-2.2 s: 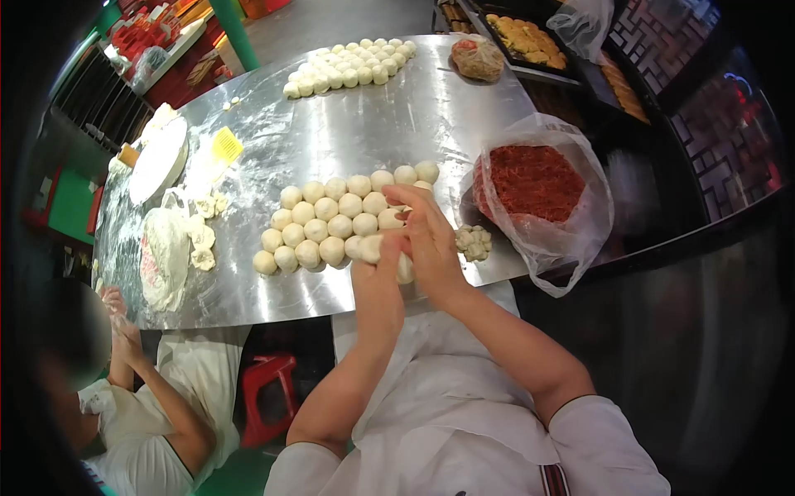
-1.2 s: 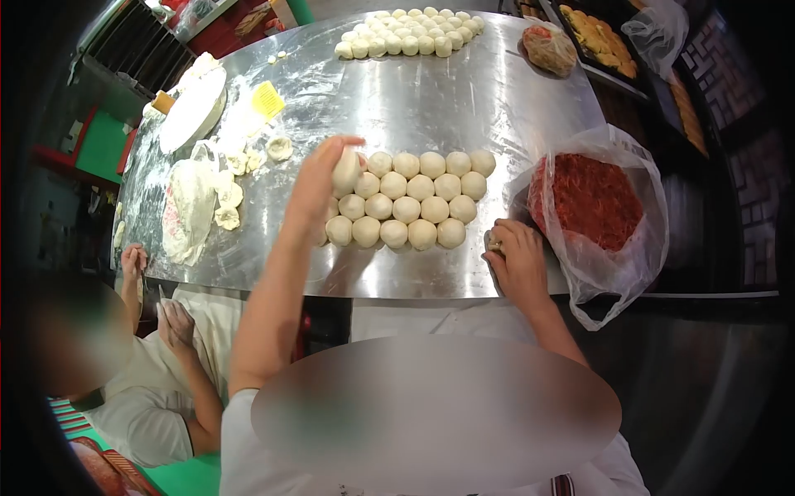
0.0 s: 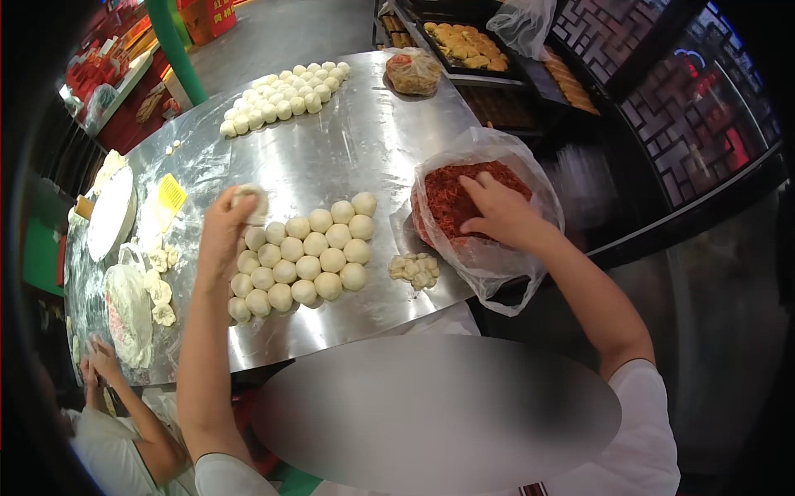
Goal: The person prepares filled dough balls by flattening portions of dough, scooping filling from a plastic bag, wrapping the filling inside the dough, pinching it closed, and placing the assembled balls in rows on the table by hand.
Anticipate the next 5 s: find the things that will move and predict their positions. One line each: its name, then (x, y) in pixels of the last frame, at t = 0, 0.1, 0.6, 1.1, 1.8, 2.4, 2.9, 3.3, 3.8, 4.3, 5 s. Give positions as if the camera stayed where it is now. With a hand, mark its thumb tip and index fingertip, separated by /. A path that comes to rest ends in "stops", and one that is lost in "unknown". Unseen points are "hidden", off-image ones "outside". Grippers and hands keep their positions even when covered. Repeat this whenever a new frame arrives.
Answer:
white dough piece: (251, 203) (304, 196) (470, 193) (502, 196) (484, 196) (491, 196) (428, 231) (362, 261) (330, 289) (349, 315) (266, 222)
left hand: (253, 197)/(257, 190) (307, 192)/(310, 185) (465, 185)/(468, 186) (499, 191)/(499, 192) (475, 184)/(481, 183) (475, 193)/(489, 192) (422, 229)/(437, 223) (336, 246)/(387, 250) (280, 249)/(311, 216) (322, 262)/(368, 276) (261, 209)/(270, 202)
right hand: (469, 229)/(467, 183) (442, 226)/(437, 185) (498, 212)/(497, 206) (497, 206)/(495, 190) (498, 199)/(498, 189) (471, 219)/(475, 178) (427, 229)/(421, 207) (355, 257)/(374, 248) (315, 296)/(311, 252) (348, 290)/(356, 289) (396, 275)/(391, 260)

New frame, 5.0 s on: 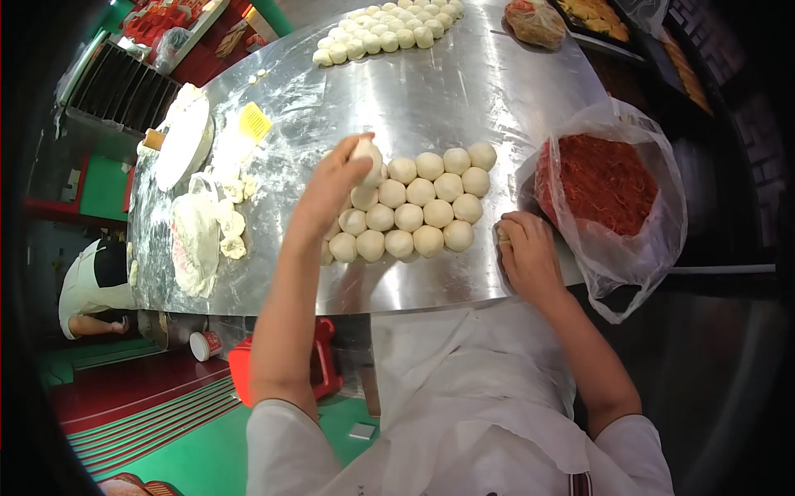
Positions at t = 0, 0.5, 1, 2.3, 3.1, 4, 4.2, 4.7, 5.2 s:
white dough piece: hidden hidden (222, 187) (620, 190) (634, 197) (622, 202) (611, 213) (560, 222) (451, 213)
left hand: (362, 146)/(372, 139) (290, 142)/(291, 129) (219, 197)/(214, 198) (634, 189)/(635, 191) (625, 168)/(636, 171) (621, 201)/(628, 198) (604, 180)/(623, 199) (516, 191)/(549, 240) (439, 167)/(459, 164)
right hand: (506, 246)/(506, 228) (504, 249)/(502, 221) (580, 220)/(584, 185) (633, 212)/(635, 187) (653, 192)/(655, 179) (628, 210)/(632, 176) (607, 223)/(620, 199) (538, 225)/(547, 212) (475, 225)/(483, 179)

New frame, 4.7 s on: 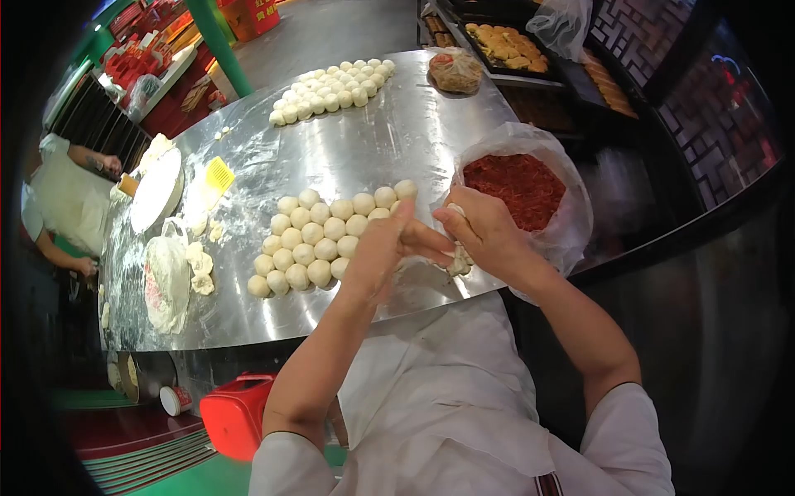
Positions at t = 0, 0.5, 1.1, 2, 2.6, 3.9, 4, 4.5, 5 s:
white dough piece: (455, 218) (379, 232) (310, 199) (332, 193) stops
white dough piece: (201, 263) (201, 263) (201, 263) (282, 203) (534, 192) (542, 191) (531, 193) (498, 213) (448, 221)
left hand: (415, 200)/(453, 237) (363, 196)/(382, 195) (317, 182)/(307, 175) (269, 199)/(280, 190) (534, 175)/(540, 187) (529, 178)/(544, 185) (522, 188)/(531, 189) (483, 180)/(511, 209) (391, 174)/(431, 176)
right hand: (434, 222)/(444, 214) (395, 237)/(398, 202) (429, 263)/(425, 240) (524, 210)/(526, 198) (539, 194)/(541, 182) (543, 181)/(533, 172) (532, 183)/(523, 173) (488, 207)/(497, 201) (433, 228)/(435, 216)

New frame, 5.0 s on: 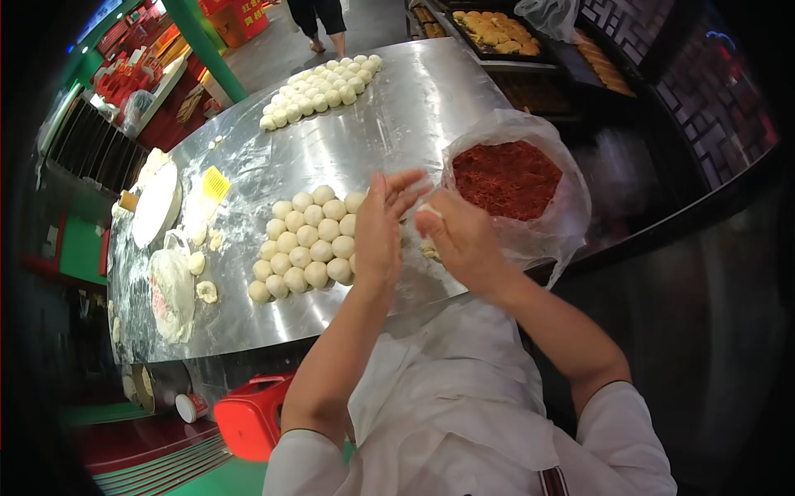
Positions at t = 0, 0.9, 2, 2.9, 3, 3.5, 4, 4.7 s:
white dough piece: (430, 218) (336, 200) (343, 189) stops
white dough piece: (206, 291) (206, 291) (396, 200) (512, 171) (506, 170) (529, 170) (527, 188) (508, 194)
left hand: (372, 174)/(415, 171) (351, 187)/(339, 181) (401, 187)/(410, 181) (517, 168)/(521, 168) (508, 168)/(512, 163) (511, 147)/(530, 154) (522, 171)/(532, 177) (481, 166)/(520, 196)
right hand: (416, 226)/(420, 213) (430, 256)/(428, 251) (519, 208)/(513, 195) (537, 182)/(534, 164) (534, 190)/(532, 170) (518, 193)/(530, 143) (522, 183)/(518, 158) (490, 187)/(503, 179)

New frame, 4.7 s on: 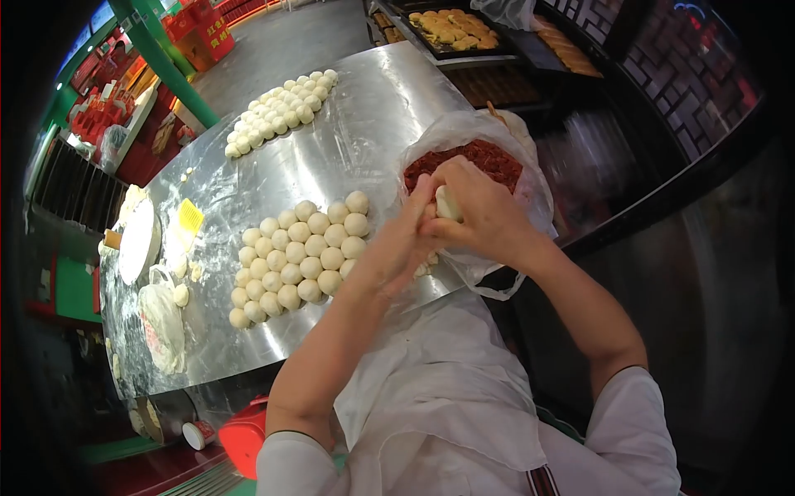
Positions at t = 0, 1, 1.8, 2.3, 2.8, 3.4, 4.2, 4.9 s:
white dough piece: (447, 205) (317, 208) (323, 201) stops
white dough piece: (180, 295) (180, 295) (184, 292) (301, 207) (476, 190) (455, 185) (472, 178) (444, 206)
left hand: (420, 178)/(469, 202) (345, 202)/(330, 197) (186, 296)/(182, 286) (303, 200)/(316, 189) (484, 180)/(493, 185) (456, 180)/(464, 176) (456, 168)/(476, 163) (433, 174)/(462, 192)
right hand: (429, 200)/(445, 189) (392, 271)/(389, 242) (406, 251)/(390, 225) (470, 215)/(464, 204) (481, 189)/(482, 180) (483, 179)/(481, 166) (459, 204)/(469, 155) (436, 194)/(442, 181)

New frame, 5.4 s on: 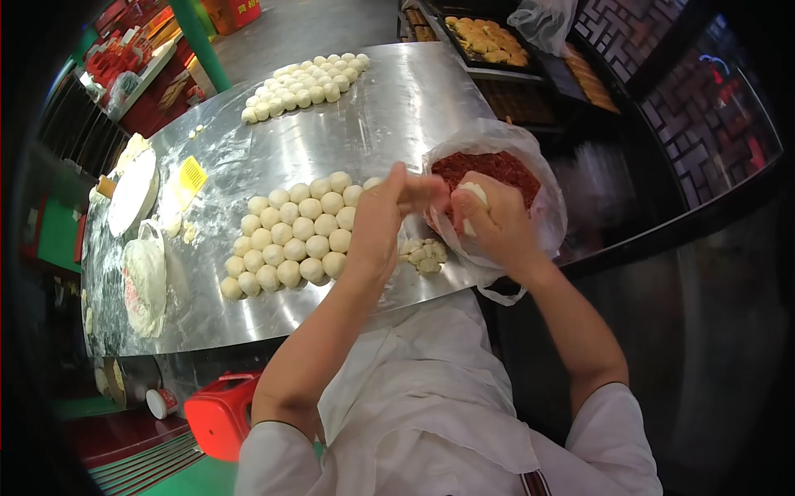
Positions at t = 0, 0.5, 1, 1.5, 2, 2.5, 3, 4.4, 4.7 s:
white dough piece: (471, 205) (359, 238) (320, 253) (353, 181) (360, 175) stops
white dough piece: (173, 226) (173, 226) (173, 226) (173, 226) (173, 227) (172, 214) (463, 185) (507, 179) (497, 182)
left hand: (396, 166)/(437, 180) (336, 194)/(383, 203) (315, 225)/(341, 234) (365, 169)/(356, 167) (176, 235)/(173, 223) (172, 207)/(179, 201) (473, 182)/(472, 177) (500, 171)/(510, 161) (485, 167)/(496, 166)
right hand: (449, 207)/(451, 208) (377, 205)/(382, 189) (406, 262)/(404, 253) (401, 261)/(396, 242) (402, 259)/(394, 238) (474, 212)/(474, 182) (502, 221)/(499, 207) (494, 211)/(511, 161) (487, 208)/(506, 154)

